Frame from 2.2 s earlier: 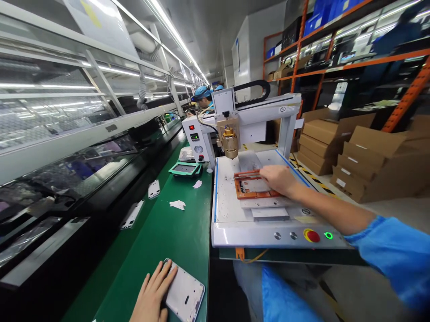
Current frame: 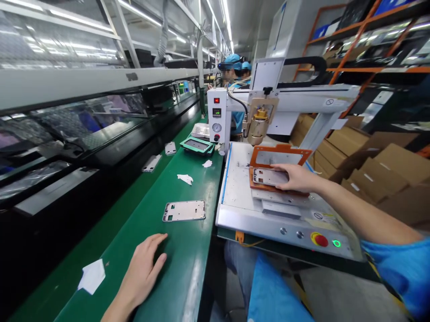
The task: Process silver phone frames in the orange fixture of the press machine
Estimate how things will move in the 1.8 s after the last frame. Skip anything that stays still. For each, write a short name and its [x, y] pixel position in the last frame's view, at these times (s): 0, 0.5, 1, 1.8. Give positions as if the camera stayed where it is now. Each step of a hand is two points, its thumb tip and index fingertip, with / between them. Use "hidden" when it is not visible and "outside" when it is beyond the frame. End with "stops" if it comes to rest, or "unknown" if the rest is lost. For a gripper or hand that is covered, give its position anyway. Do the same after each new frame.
orange fixture lid: [280, 157] [280, 157] [275, 178] [277, 181]
right hand: [277, 184]/[270, 166] [276, 186]/[268, 167] [285, 186]/[281, 186] [336, 244]/[343, 246]

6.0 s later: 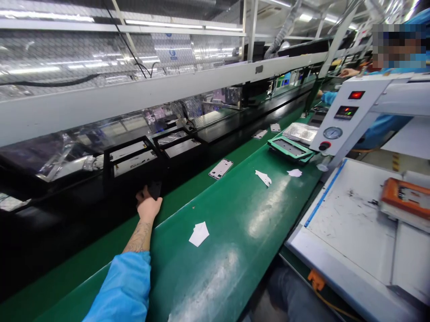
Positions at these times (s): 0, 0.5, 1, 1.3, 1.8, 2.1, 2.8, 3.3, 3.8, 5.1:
silver phone frame: [413, 199] [413, 199] [413, 199] [413, 199] [413, 199] [413, 199] [413, 199] [413, 199] [413, 199] outside
silver phone frame: [154, 189] [208, 201] [238, 218] [235, 214] [236, 213] [241, 217] [233, 223] [236, 226] [237, 226] [236, 222]
left hand: [160, 197]/[146, 186] [203, 214]/[203, 191] [215, 207]/[213, 201] [222, 214]/[220, 207] [220, 210]/[219, 206] [219, 208]/[214, 197] [223, 220]/[221, 202] [229, 234]/[223, 205] [231, 231]/[224, 205] [227, 231]/[222, 205]

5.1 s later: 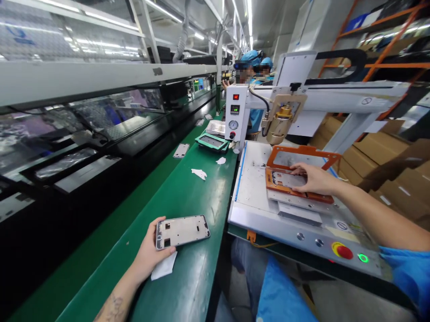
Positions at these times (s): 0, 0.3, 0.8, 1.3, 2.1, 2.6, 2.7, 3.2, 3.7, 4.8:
silver phone frame: [290, 180] [270, 183] [192, 195] [196, 195] stops
silver phone frame: [182, 231] [183, 231] [186, 233] [197, 236] [253, 202] [290, 180] [288, 180] [298, 182] stops
left hand: [175, 246]/[164, 220] [177, 246]/[166, 220] [178, 249]/[168, 221] [181, 253]/[176, 223] [178, 244]/[175, 224] [177, 245]/[175, 225] [177, 245]/[176, 225] [178, 245]/[177, 227] [179, 244]/[179, 231] [177, 244]/[179, 232]
right hand: [292, 188]/[290, 170] [272, 193]/[269, 173] [188, 216]/[184, 193] [211, 255]/[203, 222] unknown

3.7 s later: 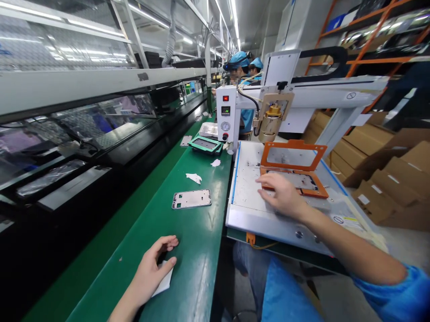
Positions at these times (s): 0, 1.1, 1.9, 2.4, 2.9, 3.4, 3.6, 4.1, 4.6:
silver phone frame: [191, 199] [191, 199] [191, 199] [191, 199] [190, 201] [185, 203] [183, 208] [117, 203] [92, 185]
orange fixture lid: [292, 157] [288, 156] [280, 163] [280, 163] [280, 163] [280, 163] [280, 163] hidden hidden
left hand: [175, 254]/[175, 239] [174, 253]/[175, 240] [173, 259]/[172, 246] [175, 255]/[177, 245] [164, 245]/[165, 244] [165, 245]/[166, 245] [167, 246]/[168, 245] [170, 248]/[173, 243] [163, 246]/[167, 241]
right hand: [260, 192]/[255, 185] [292, 148]/[295, 136] [366, 273]/[361, 251] [325, 258]/[319, 242] [205, 207]/[202, 185] [208, 206]/[198, 188] [207, 211]/[199, 189] [165, 202]/[165, 181] [162, 200]/[161, 195]

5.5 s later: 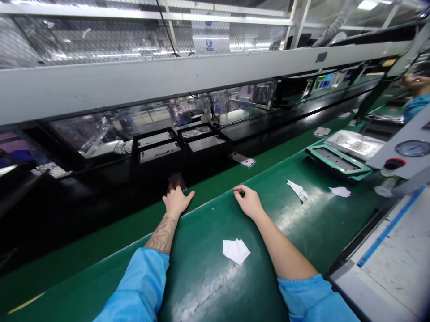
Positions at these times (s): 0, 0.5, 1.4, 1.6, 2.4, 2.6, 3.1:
silver phone frame: [177, 182] [182, 179] [232, 205] stops
left hand: [192, 190]/[177, 179] [190, 183]/[179, 174] [227, 219]/[227, 196] stops
right hand: [235, 192]/[232, 191] [235, 193]/[232, 194] [244, 182]/[240, 186] [240, 185]/[239, 189] stops

